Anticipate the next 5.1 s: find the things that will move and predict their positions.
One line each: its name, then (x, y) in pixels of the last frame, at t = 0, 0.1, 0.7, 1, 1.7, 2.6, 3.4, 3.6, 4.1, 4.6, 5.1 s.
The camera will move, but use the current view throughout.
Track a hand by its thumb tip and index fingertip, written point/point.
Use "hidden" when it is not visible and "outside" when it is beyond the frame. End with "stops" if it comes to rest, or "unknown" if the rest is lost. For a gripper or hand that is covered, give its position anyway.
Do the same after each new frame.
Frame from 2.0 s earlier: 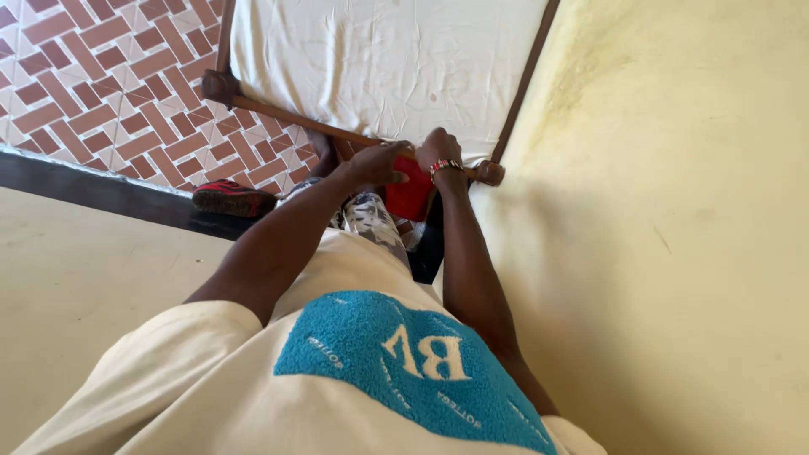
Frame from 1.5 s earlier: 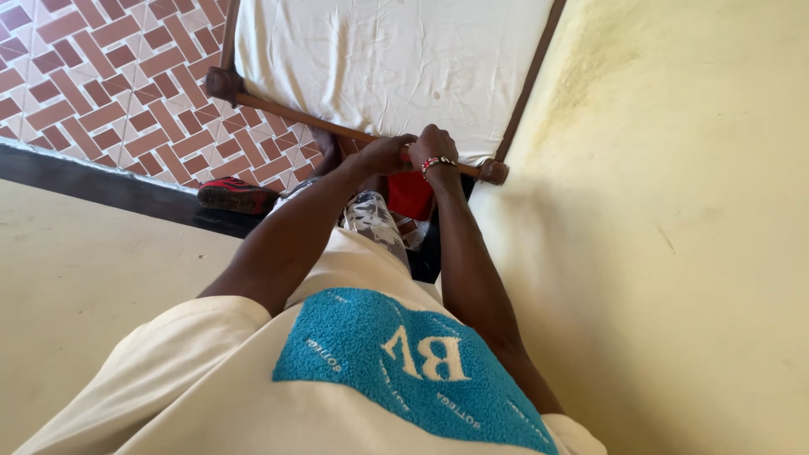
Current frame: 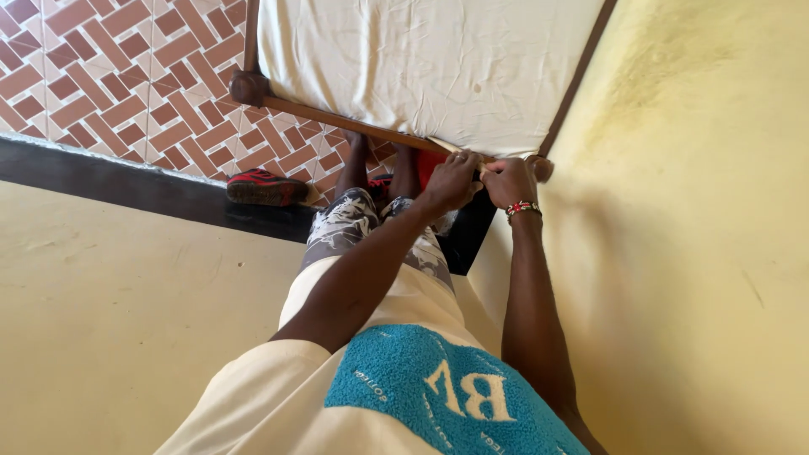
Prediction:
pale wooden spatula: (458, 150) (455, 150) (414, 129) (422, 142) (406, 125) (389, 123) (385, 127) (375, 123) (382, 133) (377, 128) (370, 140)
left hand: (477, 184)/(476, 155) (464, 175)/(466, 150) (443, 152)/(436, 129) (445, 158)/(438, 142) (414, 137)/(419, 130) (404, 139)/(404, 130) (399, 149)/(401, 134) (391, 152)/(395, 129) (402, 143)/(401, 138) (402, 152)/(395, 138) (391, 163)/(387, 147)
right hand: (482, 175)/(486, 172) (486, 167)/(491, 163) (444, 135)/(447, 137) (446, 156)/(449, 157) (416, 138)/(417, 135) (409, 137)/(410, 127) (403, 147)/(402, 136) (390, 155)/(392, 139) (405, 162)/(402, 141) (405, 155)/(402, 140) (394, 164)/(394, 145)

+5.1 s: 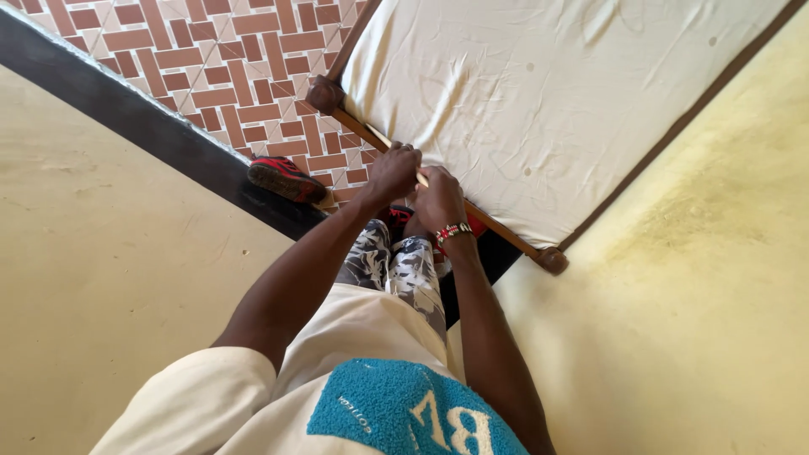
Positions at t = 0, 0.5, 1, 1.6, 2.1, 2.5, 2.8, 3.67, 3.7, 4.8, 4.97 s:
pale wooden spatula: (399, 155) (400, 155) (411, 152) (399, 151) (443, 180) (449, 197) (458, 199) (485, 220) (483, 220) (454, 241) (454, 251)
left hand: (411, 182)/(412, 167) (411, 172)/(411, 157) (416, 168)/(421, 155) (397, 173)/(395, 153) (387, 185)/(377, 178) (403, 187)/(395, 193) (410, 206)/(393, 204) (400, 211)/(389, 215) (400, 211)/(388, 216) (436, 204)/(424, 201) (436, 214)/(424, 216)
right hand: (416, 186)/(421, 169) (413, 173)/(413, 159) (422, 172)/(425, 156) (398, 163)/(410, 161) (458, 197)/(460, 195) (456, 215)/(460, 209) (469, 213)/(467, 210) (497, 229)/(492, 223) (497, 228)/(493, 222) (464, 264)/(462, 257) (465, 275)/(464, 264)

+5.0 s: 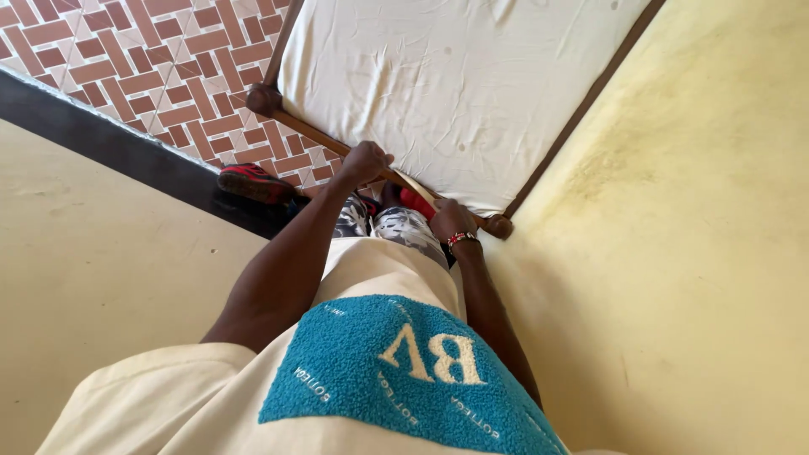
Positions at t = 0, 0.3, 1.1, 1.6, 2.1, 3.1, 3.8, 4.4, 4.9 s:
pale wooden spatula: (420, 190) (428, 195) (454, 209) (457, 216) (456, 217) (467, 237) (471, 235) (471, 230) (466, 228)
left hand: (393, 157)/(382, 164) (400, 174)/(388, 180) (398, 178)/(387, 182) (396, 178)/(384, 183) (398, 186)/(386, 185) (381, 184)/(367, 187) (381, 181)/(366, 180) (379, 171)/(361, 178) (369, 177)/(354, 183)
right hand: (437, 213)/(434, 204) (449, 220)/(446, 207) (473, 228)/(469, 217) (476, 237)/(473, 225) (477, 237)/(472, 223) (486, 254)/(481, 247) (490, 245)/(492, 247) (480, 250)/(478, 242) (483, 248)/(480, 239)

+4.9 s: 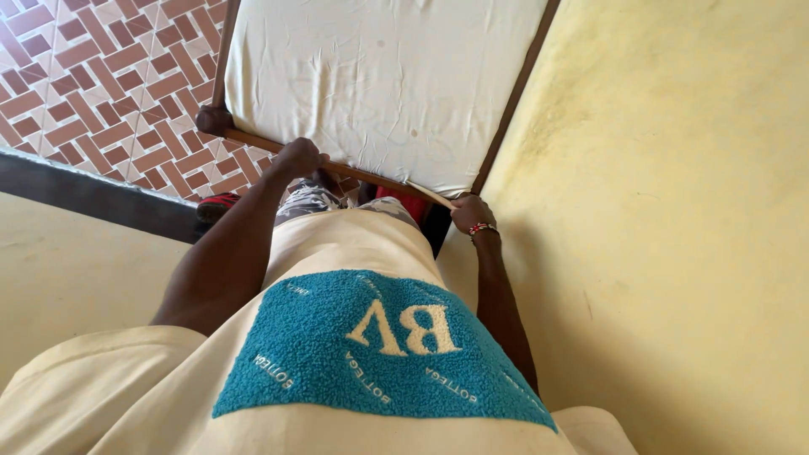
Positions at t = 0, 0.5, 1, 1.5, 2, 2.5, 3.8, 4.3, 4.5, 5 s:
pale wooden spatula: (434, 195) (423, 196) (402, 191) (388, 182) (373, 170) (362, 162) (345, 160) (326, 142) (310, 131) (330, 139)
left hand: (328, 157)/(315, 166) (335, 176)/(321, 183) (342, 182)/(339, 188) (352, 178)/(348, 183) (348, 166)/(342, 174) (339, 173)/(328, 180) (326, 160)/(324, 161) (284, 145)/(278, 152) (274, 154)/(277, 149) (278, 140)/(272, 149)
right hand: (452, 212)/(449, 204) (438, 204)/(441, 201) (409, 202)/(415, 199) (401, 190)/(406, 188) (387, 185)/(394, 181) (386, 182)/(379, 179) (362, 175)/(367, 171) (347, 157)/(352, 156) (328, 159)/(335, 158) (351, 152)/(357, 150)

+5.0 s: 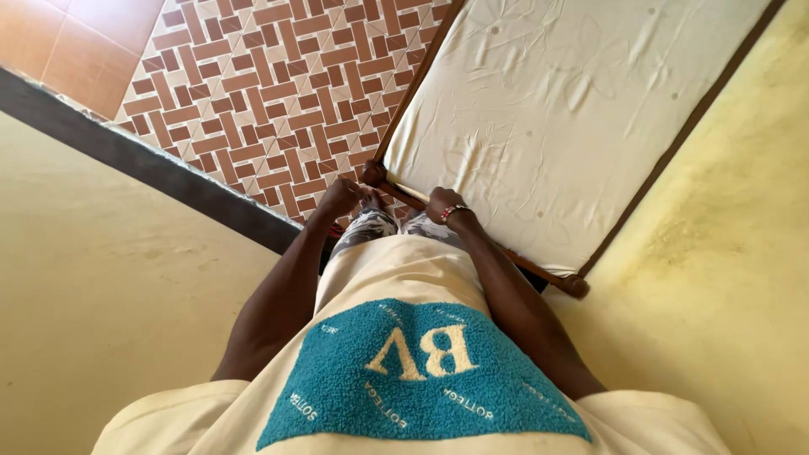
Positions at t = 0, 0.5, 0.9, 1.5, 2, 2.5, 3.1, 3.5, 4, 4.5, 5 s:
pale wooden spatula: (412, 193) (407, 192) (418, 208) (417, 170) (404, 167) (399, 169) (397, 167) (392, 168) (394, 176) (392, 174) (405, 159)
left hand: (368, 190)/(361, 198) (389, 185)/(382, 178) (363, 174)/(364, 177) (369, 163)/(356, 169) (371, 168)/(359, 170) (372, 170)/(362, 172) (375, 171)/(365, 173) (377, 172)/(366, 173) (373, 171)/(362, 171) (372, 172)/(362, 176) (366, 174)/(358, 180)
right hand: (429, 207)/(435, 206) (414, 210)/(425, 210) (439, 220)/(445, 223) (420, 210)/(425, 188) (411, 213)/(408, 189) (392, 220)/(405, 190) (387, 202)/(396, 188) (379, 207)/(393, 190) (380, 215)/(398, 192) (390, 217)/(396, 198) (395, 206)/(411, 180)

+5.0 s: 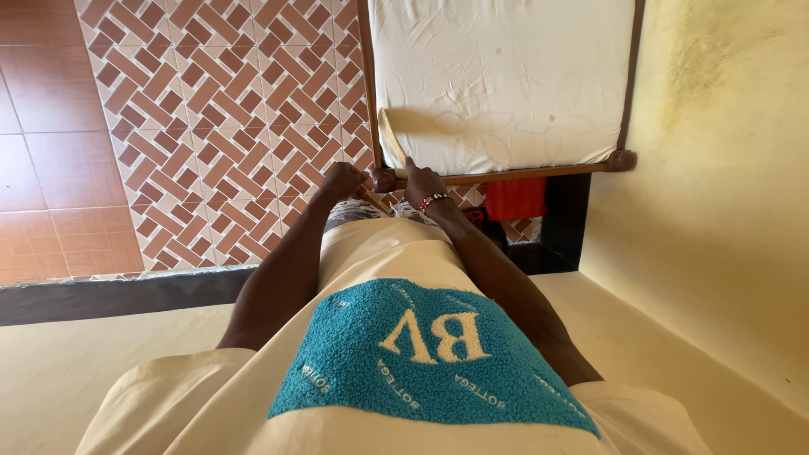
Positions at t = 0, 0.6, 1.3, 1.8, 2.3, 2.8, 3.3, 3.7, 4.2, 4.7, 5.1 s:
pale wooden spatula: (393, 140) (393, 152) (394, 164) (391, 169) (396, 146) (406, 131) (403, 145) (398, 158) (405, 161) (402, 155) (403, 119)
left hand: (366, 174)/(362, 184) (369, 175)/(362, 182) (370, 171)/(361, 178) (372, 169)/(364, 180) (372, 172)/(364, 180) (368, 181)/(370, 181) (364, 179)/(368, 183) (373, 178)/(369, 184) (373, 170)/(365, 183) (373, 172)/(372, 181) (371, 159)/(366, 163)
right hand: (407, 188)/(408, 156) (401, 192)/(407, 170) (392, 209)/(407, 188) (393, 203)/(405, 188) (411, 194)/(411, 172) (418, 177)/(421, 150) (407, 183)/(415, 166) (411, 189)/(413, 175) (406, 196)/(419, 184) (410, 194)/(416, 184) (421, 177)/(419, 149)

